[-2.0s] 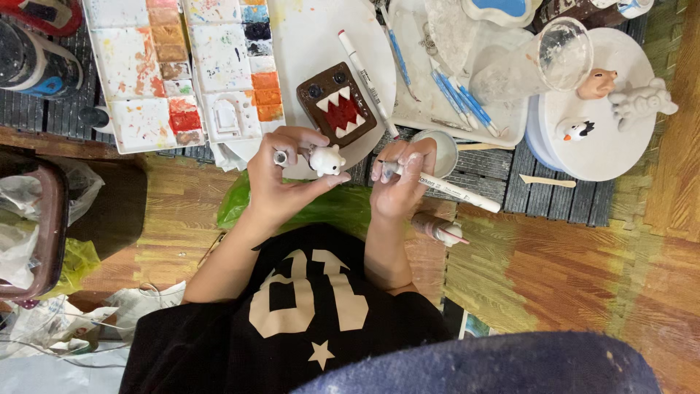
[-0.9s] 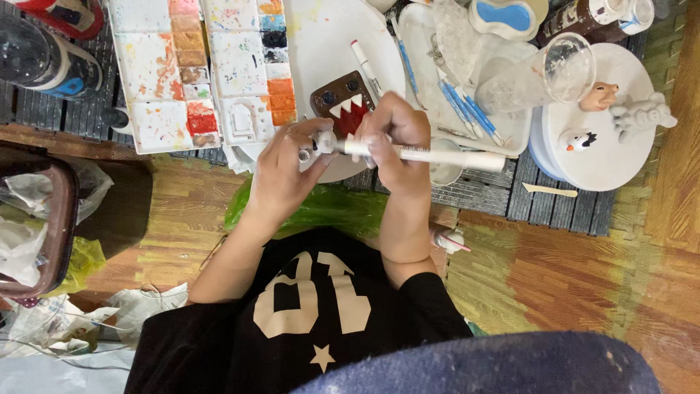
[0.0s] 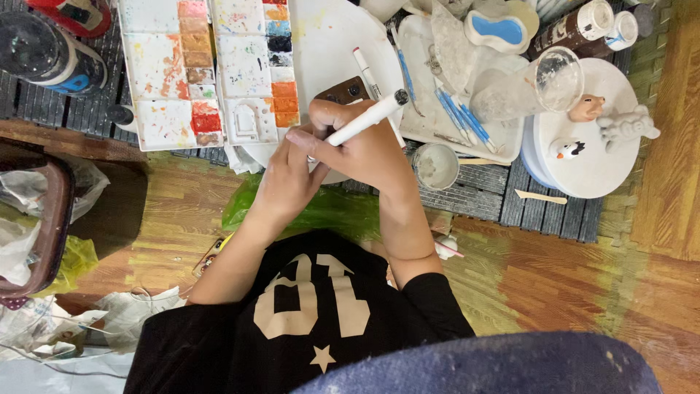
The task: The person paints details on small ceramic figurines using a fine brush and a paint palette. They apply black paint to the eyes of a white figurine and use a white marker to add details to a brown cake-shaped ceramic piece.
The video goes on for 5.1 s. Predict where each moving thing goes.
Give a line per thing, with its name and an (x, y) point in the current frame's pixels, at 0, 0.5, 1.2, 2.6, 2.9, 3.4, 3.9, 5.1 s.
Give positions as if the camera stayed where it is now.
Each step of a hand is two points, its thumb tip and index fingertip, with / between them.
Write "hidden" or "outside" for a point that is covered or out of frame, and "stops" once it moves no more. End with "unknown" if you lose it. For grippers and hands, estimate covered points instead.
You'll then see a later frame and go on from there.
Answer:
small white dog figurine: hidden hidden (301, 135) (256, 130) (336, 148) (414, 165) (358, 172) (189, 123)
white marker with dark end: (361, 123) (354, 182) (413, 201) (493, 191) (513, 182) (496, 185) (534, 179) hidden
left hand: (328, 159)/(316, 133) (331, 186)/(331, 165) (313, 155)/(293, 117) (237, 142)/(245, 104) (326, 157)/(329, 126) (402, 165)/(413, 145) (357, 184)/(352, 148) (214, 137)/(141, 99)
right hand: (293, 136)/(333, 141) (293, 176)/(325, 175) (369, 159)/(361, 161) (451, 152)/(449, 158) (490, 163)/(492, 178) (478, 169)/(477, 180) (511, 162)/(507, 167) outside

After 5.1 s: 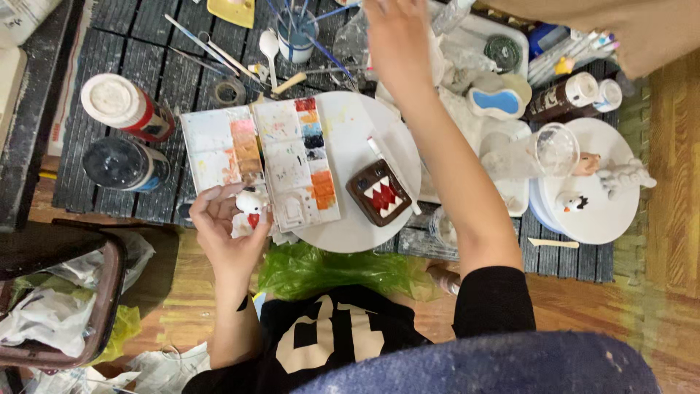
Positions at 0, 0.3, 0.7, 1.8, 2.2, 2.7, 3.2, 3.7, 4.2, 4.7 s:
small white dog figurine: (250, 202) (250, 194) (257, 190) (193, 228) (183, 262) (197, 276) (321, 266) (227, 277) (196, 268) (181, 271)
fine blue paintbrush: hidden hidden (322, 2) (308, 39) (302, 56) (393, 158) (569, 268) (437, 213) (392, 185) (376, 189)
left hand: (269, 211)/(217, 188) (265, 204)/(218, 181) (271, 201)/(230, 175) (215, 233)/(157, 226) (204, 262)/(145, 262) (217, 278)/(160, 274) (333, 274)/(307, 254) (246, 280)/(202, 271) (217, 271)/(173, 264) (201, 273)/(155, 268)
right hand: (371, 28)/(368, 4) outside outside outside/(365, 7) (302, 55)/(301, 55) (393, 155)/(396, 157) (568, 261)/(567, 261) (426, 203)/(437, 202) (375, 180)/(382, 180) (349, 187)/(353, 185)

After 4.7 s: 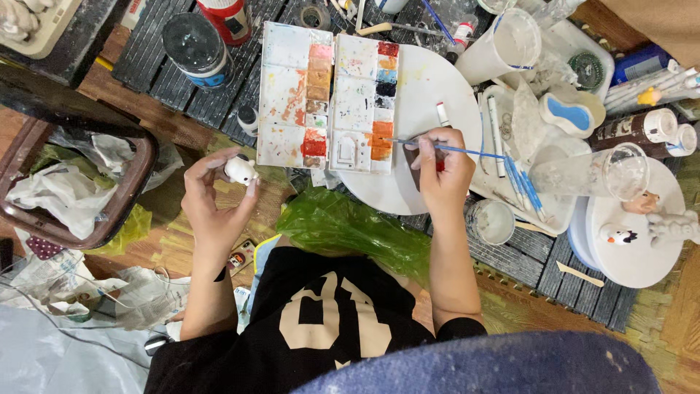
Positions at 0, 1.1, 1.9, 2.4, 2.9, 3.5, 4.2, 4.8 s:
small white dog figurine: (241, 171) (390, 190) (319, 168) (272, 155) (272, 158) (276, 159) (275, 160) (347, 144)
fine blue paintbrush: (451, 149) (484, 208) (377, 10) (369, 4) outside (372, 0) outside (517, 174)
left hand: (257, 180)/(220, 158) (396, 196)/(390, 172) (333, 179)/(295, 147) (286, 164)/(242, 141) (287, 167)/(242, 143) (289, 168)/(246, 144) (290, 170)/(247, 145) (359, 159)/(323, 128)
right hand: (423, 140)/(427, 139) (449, 199)/(481, 187) (352, 13)/(361, 12) (353, 7)/(358, 7) (356, 5)/(360, 6) (351, 1)/(358, 3) outside (477, 153)/(480, 155)

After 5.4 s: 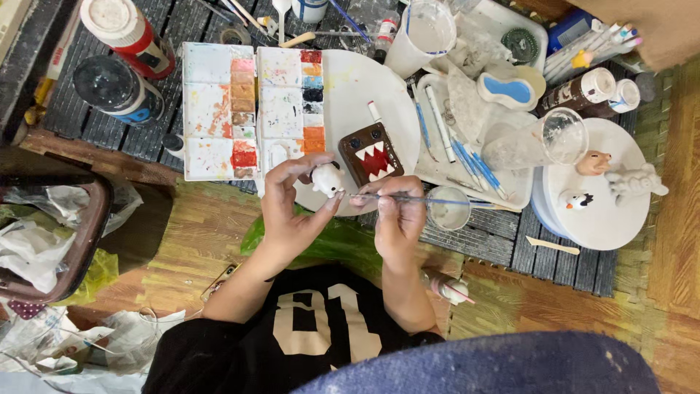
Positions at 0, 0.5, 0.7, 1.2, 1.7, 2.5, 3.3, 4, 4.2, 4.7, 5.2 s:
small white dog figurine: (327, 180) (332, 180) (328, 180) (330, 180) (328, 182) (200, 185) (183, 118) (195, 94) (200, 92) stops
fine blue paintbrush: (410, 198) (415, 199) (414, 193) (415, 193) (412, 193) (333, 25) (278, 3) (278, 10) (281, 8) (282, 15) (286, 20)
left hand: (340, 196)/(304, 165) (342, 196)/(308, 166) (338, 196)/(305, 164) (340, 196)/(307, 164) (339, 198)/(307, 167) (224, 190)/(167, 176) (185, 126)/(165, 93) (196, 103)/(180, 71) (205, 100)/(185, 69) (216, 103)/(182, 69) (213, 104)/(179, 69)
right hand: (384, 195)/(385, 190) (383, 195)/(378, 189) (378, 191)/(377, 179) (375, 189)/(375, 176) (375, 189)/(376, 175) (301, 38)/(306, 30) (252, 45)/(259, 39) (258, 45)/(262, 41) (261, 38)/(265, 32) (258, 45)/(268, 39) (261, 46)/(271, 37)

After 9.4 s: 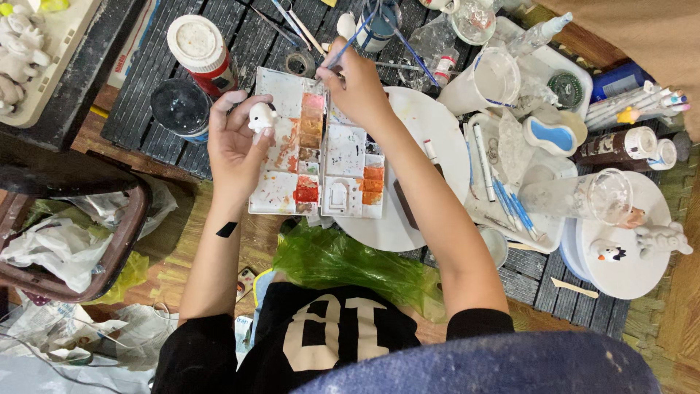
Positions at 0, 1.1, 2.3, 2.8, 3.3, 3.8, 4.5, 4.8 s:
fine blue paintbrush: (350, 44) (351, 48) outside (353, 45) (355, 52) (353, 55) (361, 51) (366, 55)
left hand: (270, 131)/(240, 95) (276, 136)/(249, 100) (279, 143)/(252, 106) stops
right hand: (320, 71)/(331, 63) (317, 64)/(334, 61) (371, 6)/(378, 11) (330, 57)/(333, 58) (332, 63)/(334, 62) (331, 66)/(334, 65) (338, 56)/(348, 61) (340, 60)/(350, 63)

